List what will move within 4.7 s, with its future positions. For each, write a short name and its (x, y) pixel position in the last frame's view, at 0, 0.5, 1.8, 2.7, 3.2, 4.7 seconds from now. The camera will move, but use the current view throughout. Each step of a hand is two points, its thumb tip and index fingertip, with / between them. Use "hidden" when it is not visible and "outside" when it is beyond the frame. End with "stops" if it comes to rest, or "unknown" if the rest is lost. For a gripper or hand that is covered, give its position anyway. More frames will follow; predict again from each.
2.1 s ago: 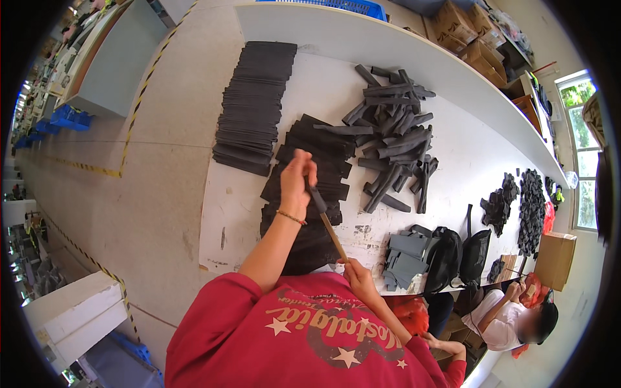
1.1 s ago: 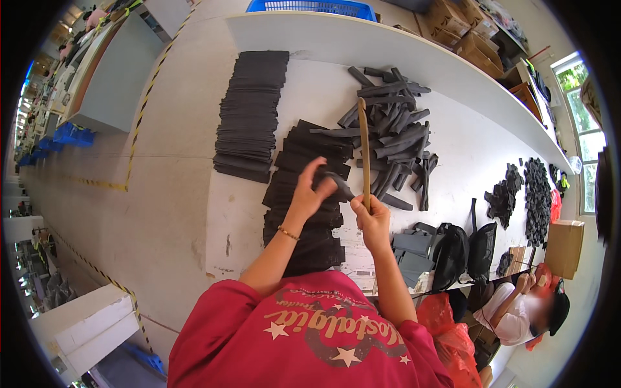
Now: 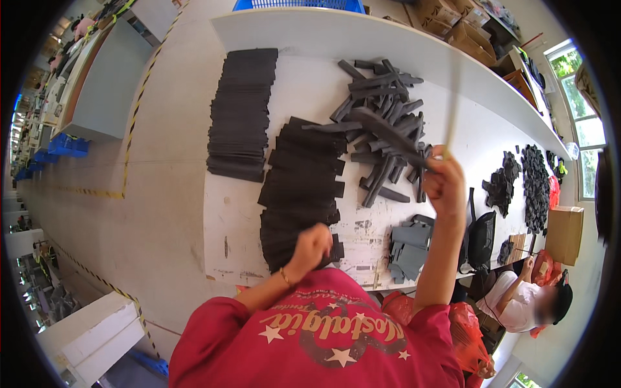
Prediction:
wooden stick: (453, 105) (375, 132) (375, 169) (315, 191) (324, 226) (446, 105)
dark gray fabric tube: (390, 136) (367, 199) (419, 116) (427, 117) stops
dark gray fabric tube: hidden hidden (313, 187) (316, 193) (310, 202) (397, 179)
left hand: (328, 234)/(328, 242) (363, 186)/(364, 176) (318, 181)/(315, 177) (305, 176)/(314, 174) (296, 161)/(300, 168) (351, 230)/(350, 236)
right hand: (434, 161)/(436, 156) (377, 194)/(379, 185) (399, 189)/(398, 185) (339, 221)/(334, 215) (341, 254)/(338, 254) (430, 152)/(421, 160)

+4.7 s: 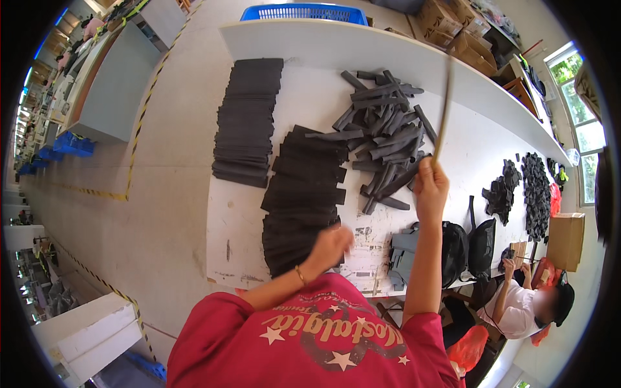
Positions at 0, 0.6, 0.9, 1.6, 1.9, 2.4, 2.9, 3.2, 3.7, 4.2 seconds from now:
wooden stick: (444, 112) (410, 150) (378, 137) (447, 125) (375, 199) (372, 202) (327, 189) (309, 190) (339, 228) (337, 262)
dark gray fabric tube: (396, 184) (337, 187) (353, 188) (420, 118) (413, 107) stops
dark gray fabric tube: hidden hidden hidden hidden (317, 195) (319, 194) (327, 190) (315, 201) (323, 196) (302, 207)
left hand: (351, 234)/(350, 241) (333, 162)/(339, 169) (347, 177)/(348, 181) (327, 193)/(330, 187) (324, 190)/(324, 186) (323, 186)/(323, 184) (311, 172)/(304, 161) (308, 181)/(312, 180) (297, 164)/(316, 166) (273, 150)/(281, 160)
right hand: (429, 158)/(420, 166) (385, 192)/(383, 195) (367, 185)/(364, 191) (434, 157)/(429, 160) (403, 220)/(402, 215) (402, 219)/(402, 214) (350, 221)/(343, 216) (331, 224)/(328, 218) (356, 262)/(352, 262) (366, 292)/(363, 294)

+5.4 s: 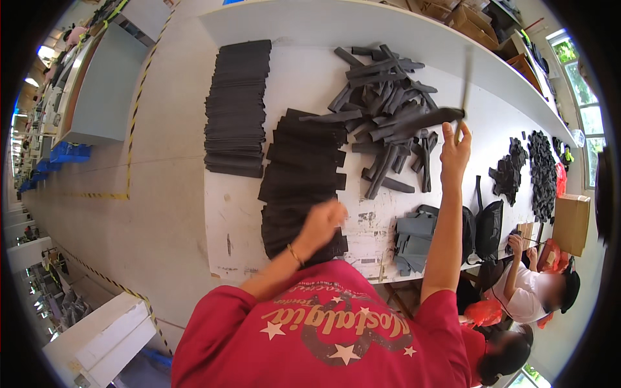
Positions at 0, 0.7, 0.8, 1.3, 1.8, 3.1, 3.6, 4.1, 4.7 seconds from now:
wooden stick: (465, 94) (367, 190) (364, 190) (309, 195) (321, 221) (345, 177) (364, 169) (467, 105) (369, 193)
dark gray fabric tube: (425, 121) (400, 98) stops
dark gray fabric tube: hidden (317, 181) (317, 181) (312, 197) (309, 201) (298, 185) (340, 227) (408, 129) (392, 126)
left hand: (344, 212)/(343, 212) (316, 183)/(316, 177) (317, 184)/(317, 178) (303, 183)/(309, 169) (295, 166)/(301, 166) (253, 156)/(264, 158) (252, 158)/(268, 154) (346, 219)/(343, 231) (313, 180)/(312, 179)
right hand: (452, 125)/(455, 123) (403, 206)/(401, 201) (400, 205)/(398, 199) (339, 223)/(334, 217) (339, 248)/(335, 246) (340, 237)/(342, 240) (335, 235)/(338, 236) (431, 120)/(426, 132) (404, 210)/(403, 204)

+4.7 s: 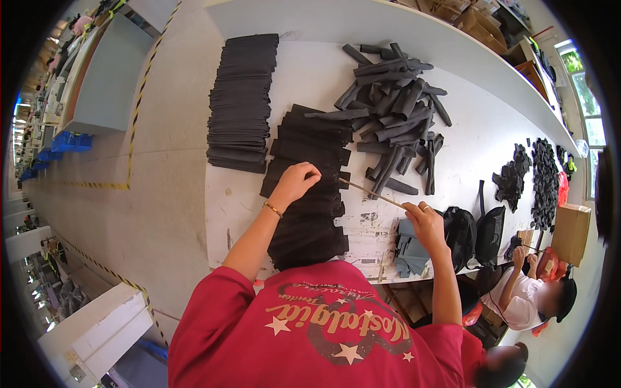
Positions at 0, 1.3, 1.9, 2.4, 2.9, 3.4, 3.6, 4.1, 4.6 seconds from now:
wooden stick: (375, 194) (340, 256) (340, 164) (502, 115) (475, 100) (409, 110) (381, 114) (386, 153) (372, 191)
dark gray fabric tube: (320, 180) (289, 168) (338, 198) (427, 130) (410, 175) (376, 168) (357, 193) (417, 126) (417, 126)
left hand: (318, 178)/(317, 176) (258, 125)/(267, 133) (343, 179)/(339, 157) (356, 256)/(352, 258) (385, 218)/(384, 224) (375, 166)/(372, 165) (360, 160)/(364, 166) (332, 180)/(328, 171) (322, 178)/(322, 173)
right hand: (409, 213)/(408, 206) (369, 280)/(367, 282) (357, 202)/(357, 199) (473, 136)/(464, 141) (446, 132)/(436, 144) (386, 159)/(385, 168) (373, 169)/(376, 176) (414, 191)/(411, 185) (409, 208)/(407, 203)

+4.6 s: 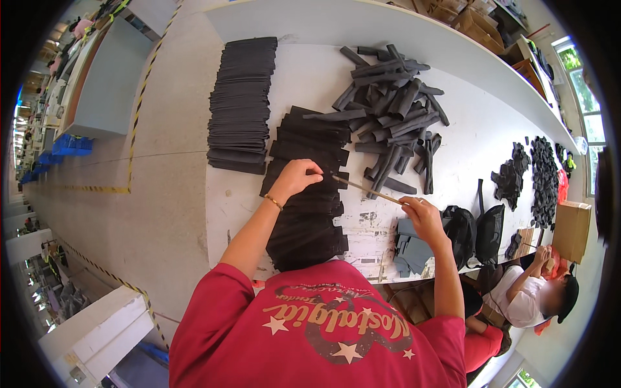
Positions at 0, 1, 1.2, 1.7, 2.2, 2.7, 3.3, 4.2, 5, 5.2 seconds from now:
wooden stick: (370, 190) (325, 208) (323, 226) (364, 148) (444, 113) (412, 129) (395, 131) (425, 126) (330, 175) (313, 176)
dark gray fabric tube: (320, 179) (315, 197) (292, 187) (330, 191) (394, 195) (361, 188) (350, 193) (412, 113) stops
left hand: (320, 178)/(320, 173) (304, 163)/(312, 169) (277, 141)/(282, 150) (307, 156)/(313, 162) (372, 226)/(373, 235) (360, 178)/(359, 175) (348, 179)/(351, 183) (323, 186)/(321, 179) (351, 197)/(355, 188) (305, 178)/(311, 176)
right hand: (407, 206)/(405, 201) (339, 230)/(337, 223) (348, 262)/(346, 260) (346, 192)/(348, 190) (424, 156)/(416, 165) (378, 178)/(384, 166) (371, 170)/(370, 177) (426, 164)/(427, 161) (358, 207)/(353, 199) (335, 213)/(333, 204)

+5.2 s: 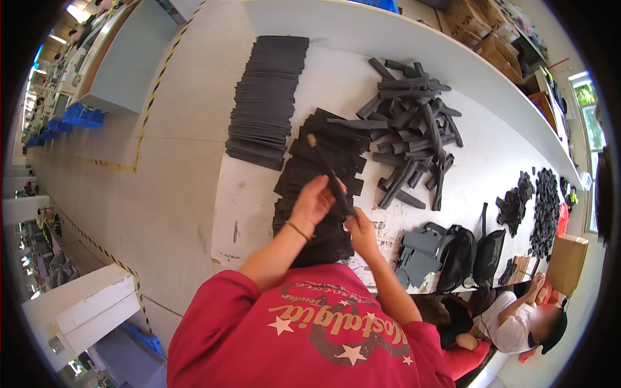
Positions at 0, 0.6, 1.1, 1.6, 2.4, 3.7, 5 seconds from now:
wooden stick: (332, 178) (351, 189) (344, 218) (349, 231) (404, 151) (387, 207) (344, 233)
dark gray fabric tube: (334, 182) (350, 190) (337, 196) (336, 194) (367, 187) (425, 128) (425, 128)
dark gray fabric tube: hidden hidden hidden hidden hidden (340, 185) (333, 205)
left hand: (326, 179)/(331, 178) (349, 180)/(358, 179) (337, 166)/(343, 166) (346, 183)/(352, 185) (334, 164)/(340, 169) (335, 187)/(334, 183) (317, 153)/(324, 166)
right hand: (349, 217)/(348, 208) (356, 231)/(358, 221) (352, 252)/(349, 249) (363, 264)/(360, 264) (383, 190)/(381, 195) (419, 228)/(418, 223) (357, 268)/(352, 270)

